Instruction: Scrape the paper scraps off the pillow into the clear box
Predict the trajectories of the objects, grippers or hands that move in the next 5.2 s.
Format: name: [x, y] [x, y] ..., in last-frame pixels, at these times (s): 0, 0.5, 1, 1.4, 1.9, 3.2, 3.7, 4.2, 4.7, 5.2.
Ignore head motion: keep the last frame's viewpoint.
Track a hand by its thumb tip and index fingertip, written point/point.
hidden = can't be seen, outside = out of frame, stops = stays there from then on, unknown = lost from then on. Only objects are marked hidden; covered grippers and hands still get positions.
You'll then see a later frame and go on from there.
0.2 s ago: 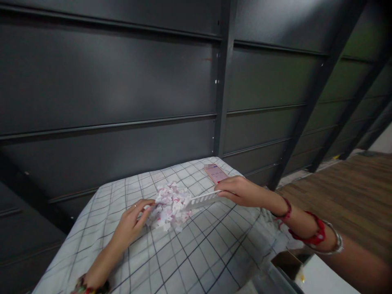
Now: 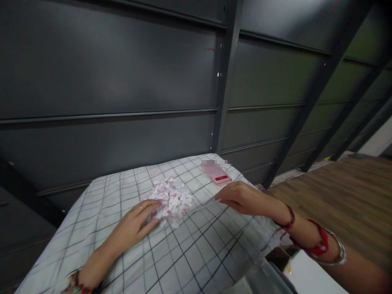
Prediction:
white slotted plastic scraper: [200, 208] [196, 212] [195, 194] [198, 197] [199, 194] [200, 195] stops
left hand: [157, 220]/[163, 207] [160, 229]/[163, 200] [162, 233]/[166, 200] [161, 227]/[165, 199] [160, 225]/[166, 199] [161, 223]/[167, 199] [161, 223]/[167, 200] [162, 226]/[169, 201] stops
right hand: [219, 202]/[217, 206] [212, 199]/[211, 204] [210, 177]/[203, 181] [211, 180]/[200, 180] [211, 181]/[201, 181] [210, 182]/[201, 183] [209, 184]/[202, 186] [210, 184]/[202, 185] [205, 186]/[197, 186] [211, 183]/[205, 185]

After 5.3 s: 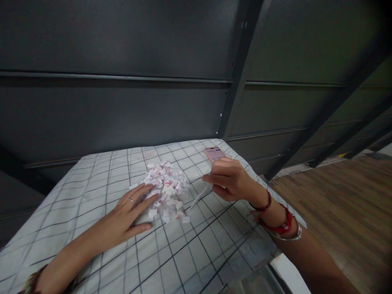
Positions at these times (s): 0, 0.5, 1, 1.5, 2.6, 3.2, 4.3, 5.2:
white slotted plastic scraper: [199, 198] [199, 204] [199, 199] [197, 204] [199, 198] [195, 208] [235, 288] outside
left hand: [149, 222]/[159, 196] [149, 223]/[159, 197] [149, 223]/[160, 197] [149, 224]/[159, 196] [150, 224]/[160, 197] [149, 225]/[161, 198] outside/[171, 259] outside/[149, 284]
right hand: [213, 180]/[205, 183] [212, 187]/[202, 190] [213, 183]/[204, 186] [209, 189]/[200, 190] [213, 181]/[205, 182] [206, 193]/[198, 194] [260, 257]/[244, 255] outside

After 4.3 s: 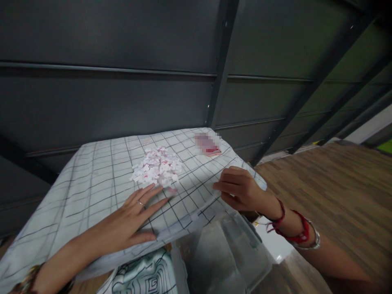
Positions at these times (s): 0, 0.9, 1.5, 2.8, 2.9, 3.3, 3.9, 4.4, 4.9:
white slotted plastic scraper: [206, 206] [214, 265] [212, 270] [213, 247] [213, 240] [191, 182] [177, 198] [182, 193] [138, 267]
left hand: [154, 234]/[169, 201] [124, 253]/[153, 231] outside/[160, 285] [149, 269]/[158, 244] [150, 236]/[154, 213] [149, 217]/[141, 193] [140, 230]/[133, 200] unknown
right hand: [221, 189]/[213, 191] [215, 247]/[198, 240] [212, 251]/[193, 241] [232, 240]/[214, 233] [236, 224]/[215, 218] [210, 176]/[193, 173] [197, 191]/[180, 187] [204, 193]/[185, 186] [163, 262]/[147, 240]

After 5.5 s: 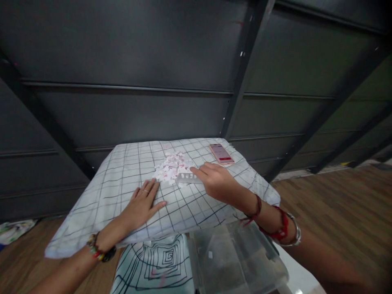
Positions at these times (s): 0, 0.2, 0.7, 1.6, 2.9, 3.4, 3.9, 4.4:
white slotted plastic scraper: [190, 178] [196, 178] [201, 182] [198, 189] [204, 187] [205, 189] [209, 189] [226, 202]
left hand: [164, 203]/[158, 183] [165, 204]/[159, 185] [164, 203]/[159, 186] [163, 203]/[158, 187] [162, 202]/[158, 188] [162, 202]/[159, 188] [163, 203]/[161, 188] [180, 217]/[183, 191]
right hand: [205, 174]/[192, 170] [211, 175]/[197, 172] [220, 178]/[206, 178] [215, 187]/[201, 186] [221, 182]/[208, 183] [224, 182]/[210, 184] [231, 180]/[216, 182] [245, 189]/[231, 191]

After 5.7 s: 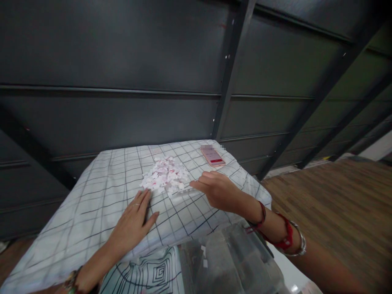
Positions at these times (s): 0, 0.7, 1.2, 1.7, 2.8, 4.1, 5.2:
white slotted plastic scraper: [185, 192] [181, 204] [170, 214] [184, 190] [173, 196] [152, 254] [185, 188]
left hand: [157, 213]/[151, 192] [138, 232]/[131, 204] [137, 232]/[130, 206] [151, 209]/[146, 188] [156, 213]/[150, 192] [128, 248]/[130, 214] [169, 215]/[164, 194]
right hand: [206, 187]/[192, 187] [200, 205]/[185, 200] [193, 212]/[176, 207] [206, 191]/[193, 191] [183, 196]/[178, 195] [176, 243]/[166, 241] [205, 183]/[194, 186]

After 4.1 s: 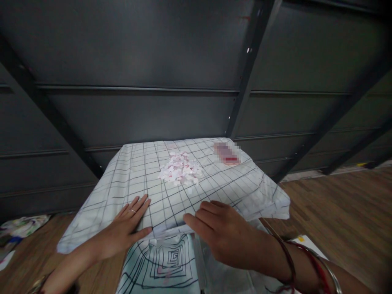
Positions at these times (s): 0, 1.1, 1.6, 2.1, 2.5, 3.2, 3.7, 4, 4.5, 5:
white slotted plastic scraper: [176, 233] [202, 181] [205, 180] [206, 192] [207, 198] [230, 212] [213, 175] [214, 178] [219, 187] [224, 191]
left hand: [149, 228]/[150, 201] [185, 205]/[180, 186] [184, 205]/[184, 188] [184, 205]/[182, 187] [183, 210]/[179, 184] [191, 214]/[188, 182] [191, 205]/[185, 177] stops
right hand: [197, 226]/[187, 224] [221, 178]/[210, 180] [227, 179]/[214, 179] [227, 187]/[214, 188] [231, 186]/[216, 191] [254, 195]/[240, 202] [228, 170]/[218, 171] [231, 175]/[222, 179] [236, 181]/[227, 185] [242, 185]/[232, 187]

